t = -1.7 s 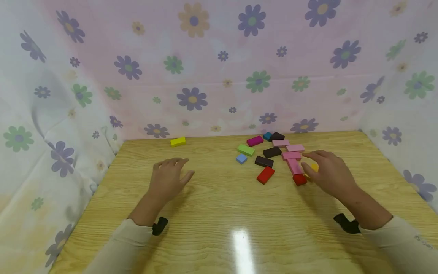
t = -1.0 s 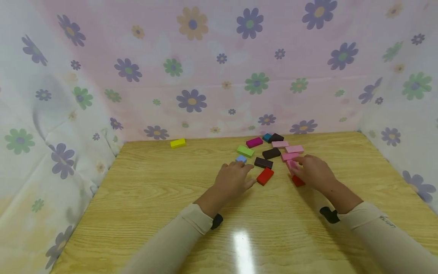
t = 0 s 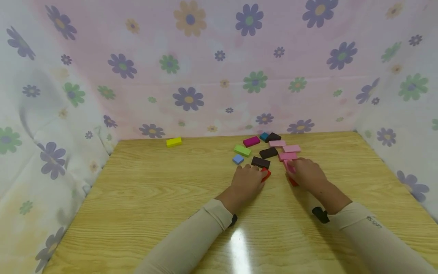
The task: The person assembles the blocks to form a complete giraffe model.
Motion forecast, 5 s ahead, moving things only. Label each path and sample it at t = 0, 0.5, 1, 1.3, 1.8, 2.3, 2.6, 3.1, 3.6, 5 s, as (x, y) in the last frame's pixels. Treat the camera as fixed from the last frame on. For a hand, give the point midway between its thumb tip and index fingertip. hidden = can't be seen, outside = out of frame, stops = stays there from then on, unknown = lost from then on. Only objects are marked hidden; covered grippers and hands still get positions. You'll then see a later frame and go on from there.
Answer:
red rectangular block: (264, 175) (256, 179) (240, 188) (226, 203) (217, 211) stops
pink rectangular block: (289, 166) (289, 166) (289, 166) (289, 166) (288, 166) (281, 170) (254, 178) (226, 191) (218, 198) (217, 200)
left hand: (270, 179) (258, 184) (245, 192) (232, 209) (220, 215) stops
right hand: (292, 170) (292, 171) (293, 173) (293, 172) (292, 170) (280, 170) (258, 181) (229, 193) (221, 200) (224, 201)

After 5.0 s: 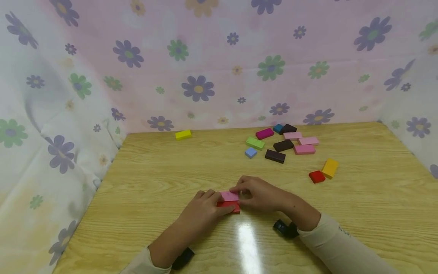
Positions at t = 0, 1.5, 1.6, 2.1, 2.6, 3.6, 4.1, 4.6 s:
dark brown rectangular block: (275, 156) (273, 160) (273, 161) (265, 170) (255, 192) (252, 201) stops
right hand: (237, 198) (279, 166) (279, 166) (272, 174) (263, 196) (260, 205) (268, 185) (310, 159)

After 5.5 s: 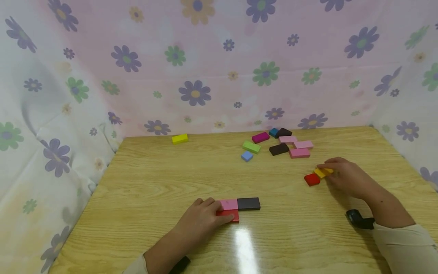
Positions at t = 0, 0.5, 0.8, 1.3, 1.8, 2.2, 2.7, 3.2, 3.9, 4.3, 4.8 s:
orange-yellow rectangular block: (324, 171) (325, 171) (326, 166) (287, 174) (260, 199) (249, 211) (249, 214) stops
right hand: (327, 173) (328, 173) (329, 169) (290, 177) (262, 200) (251, 214) (252, 218) stops

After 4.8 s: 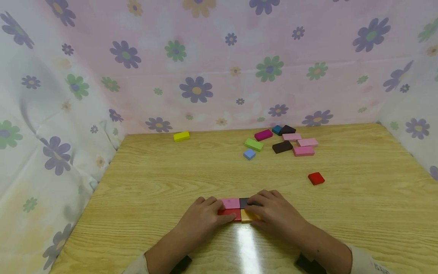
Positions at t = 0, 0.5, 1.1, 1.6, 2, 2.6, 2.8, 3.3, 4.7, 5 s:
pink rectangular block: (304, 151) (304, 151) (302, 151) (301, 151) (300, 152) (290, 157) (278, 165) (264, 211) (262, 237) (261, 237)
right hand: (252, 219) (252, 219) (290, 164) (305, 156) (305, 157) (294, 158) (282, 169) (266, 214) (268, 242) (267, 240)

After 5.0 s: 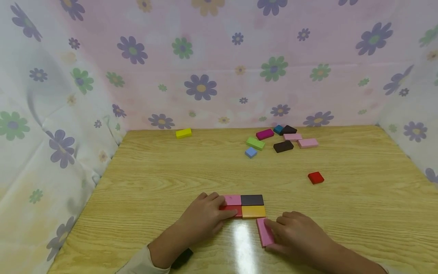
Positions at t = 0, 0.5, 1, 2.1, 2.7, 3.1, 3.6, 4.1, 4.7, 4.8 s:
dark brown rectangular block: (283, 146) (283, 146) (283, 146) (281, 156) (261, 197) (236, 235) (230, 239) (226, 238) (225, 230) (225, 230)
right hand: (269, 236) (282, 168) (287, 151) (286, 158) (267, 202) (241, 241) (235, 251) (233, 248) (233, 241) (233, 242)

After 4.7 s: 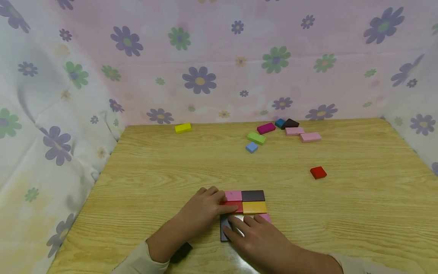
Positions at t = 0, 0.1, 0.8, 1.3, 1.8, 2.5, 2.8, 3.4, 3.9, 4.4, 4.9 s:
small red square block: (318, 173) (318, 173) (318, 173) (317, 175) (313, 178) (244, 236) (229, 249) stops
right hand: (234, 239) (233, 239) (286, 183) (316, 177) (313, 180) (245, 242) (230, 254) (232, 251) (231, 251) (266, 179) (266, 151)

